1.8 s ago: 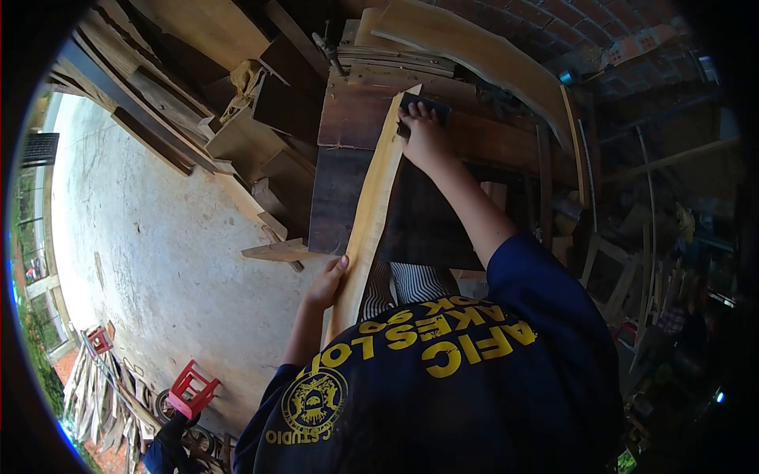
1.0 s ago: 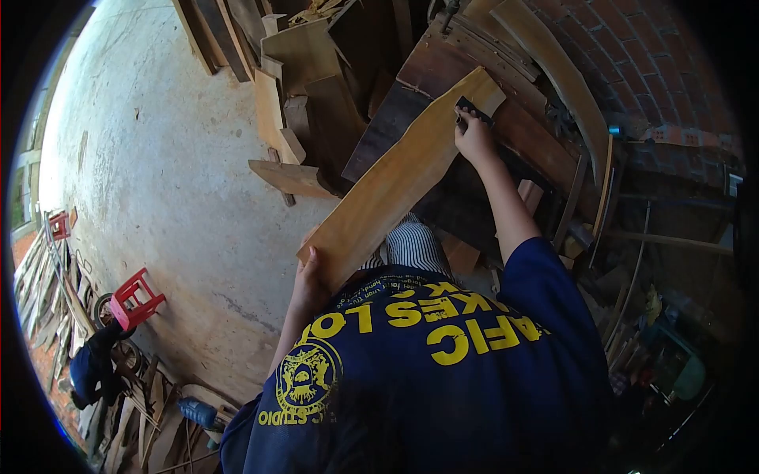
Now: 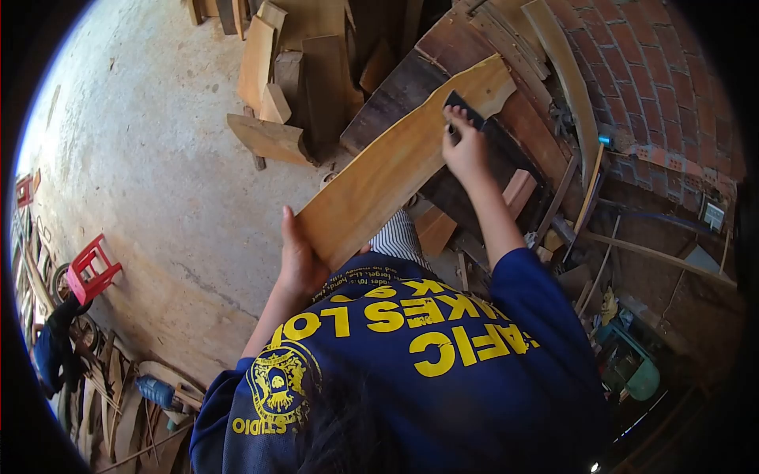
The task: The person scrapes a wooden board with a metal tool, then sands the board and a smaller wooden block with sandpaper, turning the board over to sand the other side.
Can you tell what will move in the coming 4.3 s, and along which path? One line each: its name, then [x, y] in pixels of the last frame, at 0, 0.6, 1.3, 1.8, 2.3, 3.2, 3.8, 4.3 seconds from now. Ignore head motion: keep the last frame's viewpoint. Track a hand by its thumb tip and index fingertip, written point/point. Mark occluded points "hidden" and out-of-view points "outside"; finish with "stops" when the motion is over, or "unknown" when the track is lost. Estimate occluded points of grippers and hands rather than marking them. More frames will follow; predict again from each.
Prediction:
long wavy-edged wooden board: [401, 162] [429, 142] [404, 167] [398, 149] [409, 147] [383, 148] [407, 149] [404, 157]
folded black sandpaper: [464, 113] [396, 155] [440, 111] [470, 107] [463, 122] [437, 147] [377, 196] [359, 235]
left hand: [284, 208]/[339, 203] [287, 215]/[336, 194] [284, 216]/[337, 207] [273, 194]/[321, 186] [295, 200]/[326, 191] [291, 188]/[317, 191] [318, 202]/[347, 208] [320, 212]/[342, 211]
right hand: [442, 136]/[442, 109] [388, 213]/[367, 173] [427, 145]/[415, 131] [468, 123]/[461, 109] [463, 144]/[460, 139] [416, 195]/[417, 164] [375, 241]/[369, 215] [382, 252]/[365, 240]

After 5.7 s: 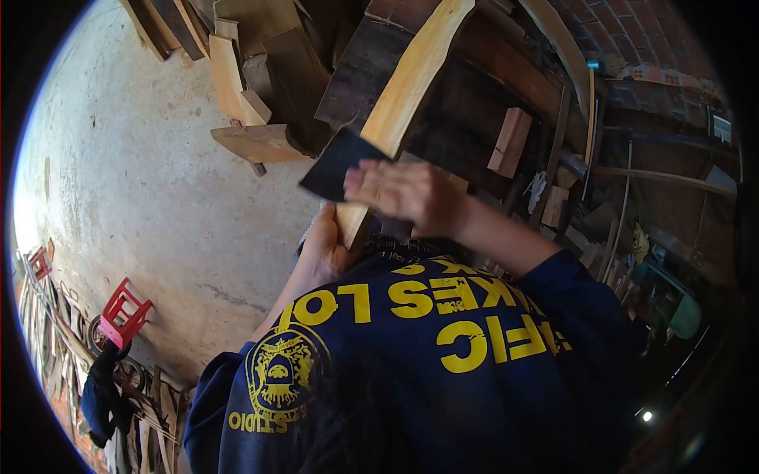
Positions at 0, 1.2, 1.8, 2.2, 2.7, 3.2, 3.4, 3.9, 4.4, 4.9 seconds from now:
long wavy-edged wooden board: [394, 109] [389, 116] [382, 123] [382, 122] [378, 125] [378, 125] [390, 111] [380, 120] [384, 109] [380, 114]
folded black sandpaper: [344, 168] [341, 152] [455, 54] [445, 117] [419, 157] [420, 109] [350, 135] [390, 64] [350, 147] [344, 140]
left hand: [328, 191]/[353, 188] [350, 207]/[359, 202] [345, 209]/[350, 203] [341, 210]/[351, 204] [340, 209]/[350, 202] [338, 209]/[351, 202] [339, 213]/[356, 207] [338, 210]/[351, 203] [339, 207]/[350, 201] [336, 206]/[346, 199]
right hand: [389, 176]/[357, 166] [383, 172]/[347, 158] [448, 58]/[451, 39] [450, 124]/[425, 67] [433, 163]/[384, 116] [425, 145]/[398, 96] [376, 187]/[348, 158] [399, 92]/[388, 76] [373, 183]/[355, 162] [385, 153]/[362, 143]

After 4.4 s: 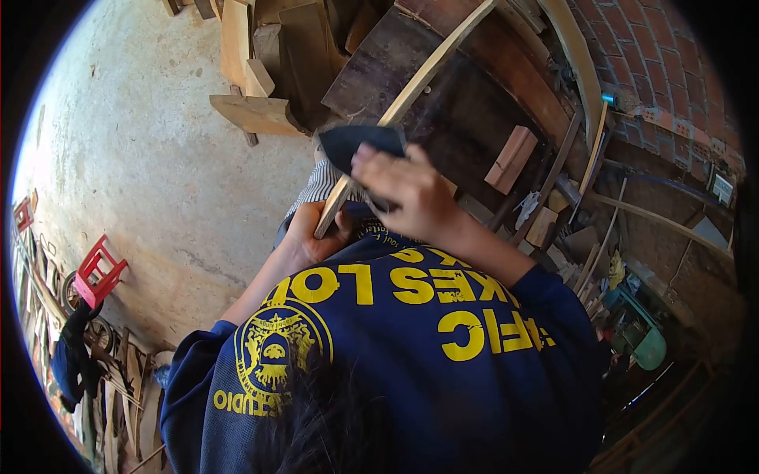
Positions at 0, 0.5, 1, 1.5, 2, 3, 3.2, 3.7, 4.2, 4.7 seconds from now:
long wavy-edged wooden board: [397, 109] [392, 114] [390, 120] [409, 95] [408, 101] [407, 106] [403, 110] [413, 99] [409, 99] [372, 114]
folded black sandpaper: [359, 148] [354, 140] [408, 76] [367, 140] [365, 154] [348, 164] [427, 62] [363, 139] [381, 103] [312, 179]
left hand: [334, 201]/[346, 198] [331, 199]/[343, 195] [332, 202]/[341, 197] [337, 200]/[346, 197] [336, 203]/[347, 198] [342, 200]/[352, 199] [343, 205]/[352, 202] [341, 202]/[350, 202] [341, 202]/[351, 198] [308, 173]/[326, 165]
right hand: [376, 189]/[363, 166] [393, 160]/[372, 147] [402, 127]/[393, 103] [383, 185]/[355, 157] [397, 185]/[353, 164] [390, 181]/[351, 171] [428, 111]/[402, 90] [404, 162]/[366, 146] [402, 144]/[378, 131] [342, 228]/[307, 215]

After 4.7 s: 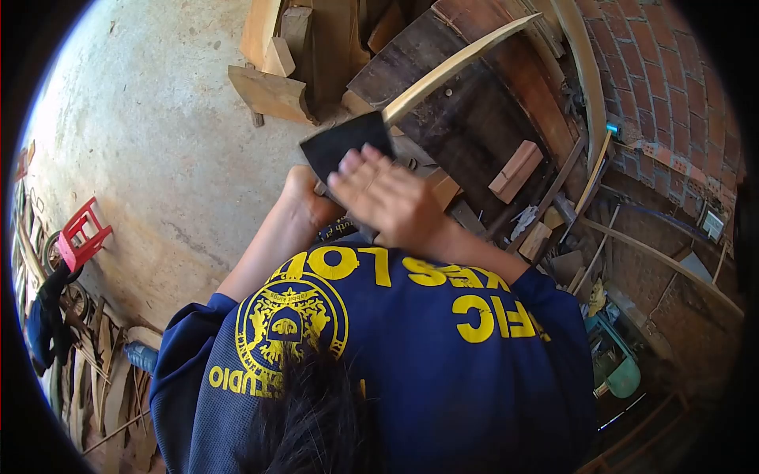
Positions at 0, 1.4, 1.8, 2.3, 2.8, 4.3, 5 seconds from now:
long wavy-edged wooden board: [409, 100] [398, 66] [412, 75] [429, 92] [438, 88] [552, 104] [527, 123]
folded black sandpaper: [346, 147] [520, 142] [547, 129] [548, 121] [548, 149] [533, 198] [511, 193]
left hand: [335, 145]/[357, 139] [265, 166]/[258, 148] [273, 211]/[285, 181] [336, 212]/[360, 197] [354, 199]/[356, 188] [518, 197]/[494, 141] [462, 223]/[479, 192]
right hand: [366, 201]/[336, 181] [511, 152]/[518, 134] [540, 136]/[544, 121] [544, 127]/[543, 113] [571, 149]/[557, 135] [549, 194]/[543, 179] [505, 198]/[505, 188]

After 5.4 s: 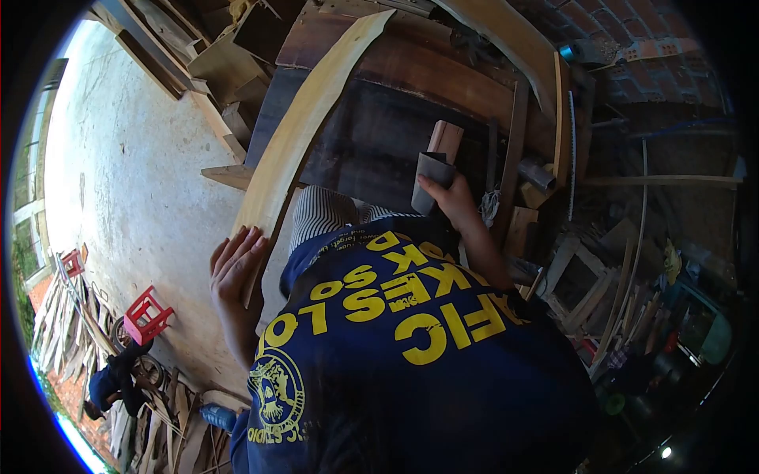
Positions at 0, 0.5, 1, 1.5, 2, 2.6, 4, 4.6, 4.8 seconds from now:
long wavy-edged wooden board: [293, 142] [272, 147] [263, 145] [255, 160] [268, 150] [284, 140] [284, 161] [267, 164] [253, 195]
folded black sandpaper: [432, 181] [414, 141] [368, 32] [249, 142] [254, 145] [379, 10] [453, 157] [216, 235] [252, 142]
left hand: [254, 256]/[256, 235] [235, 253]/[236, 241] [237, 246]/[176, 240] [230, 237]/[196, 218] [226, 266]/[191, 251] [241, 254]/[205, 236] [200, 298]/[171, 261] [196, 265]/[201, 232] [197, 264]/[214, 234]
right hand: [420, 179]/[424, 176] [405, 139]/[418, 123] [361, 44]/[370, 26] [253, 145]/[253, 133] [258, 142]/[255, 129] [365, 18]/[375, 10] [486, 141]/[461, 125] [235, 269]/[209, 252] [254, 175]/[246, 165]

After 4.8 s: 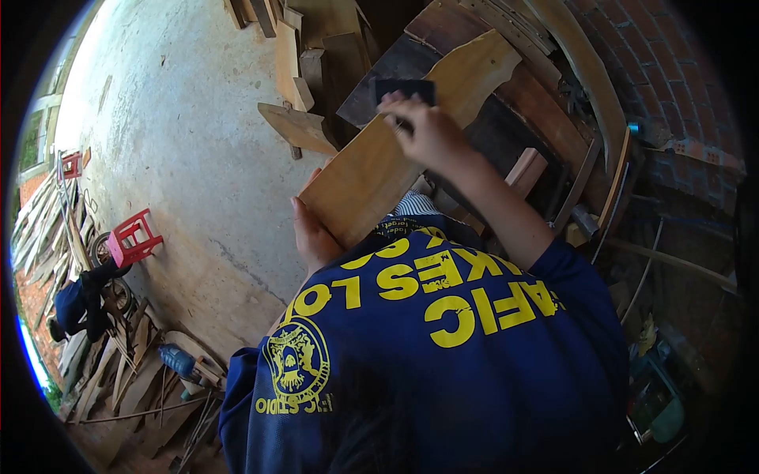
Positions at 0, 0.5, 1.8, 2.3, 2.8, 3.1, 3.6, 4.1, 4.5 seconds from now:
long wavy-edged wooden board: [394, 148] [399, 131] [431, 143] [433, 134] [430, 158] [439, 152] [455, 128] [474, 86] [495, 66]
folded black sandpaper: [404, 96] [385, 110] [505, 71] [398, 136] [492, 98] [527, 86] [513, 91] [515, 80] [541, 58]
left hand: [290, 198]/[320, 171] [308, 188]/[316, 186] [356, 216]/[330, 219] [333, 226]/[310, 225] [346, 256]/[334, 251] [352, 260]/[337, 255] [364, 234]/[346, 230] [371, 172]/[353, 164] [391, 156]/[387, 131]
right hand: [394, 129]/[385, 115] [382, 145]/[369, 124] [492, 88]/[490, 75] [402, 185]/[381, 149] [476, 112]/[476, 97] [511, 88]/[514, 83] [499, 96]/[502, 90] [498, 92]/[501, 79] [533, 59]/[533, 60]

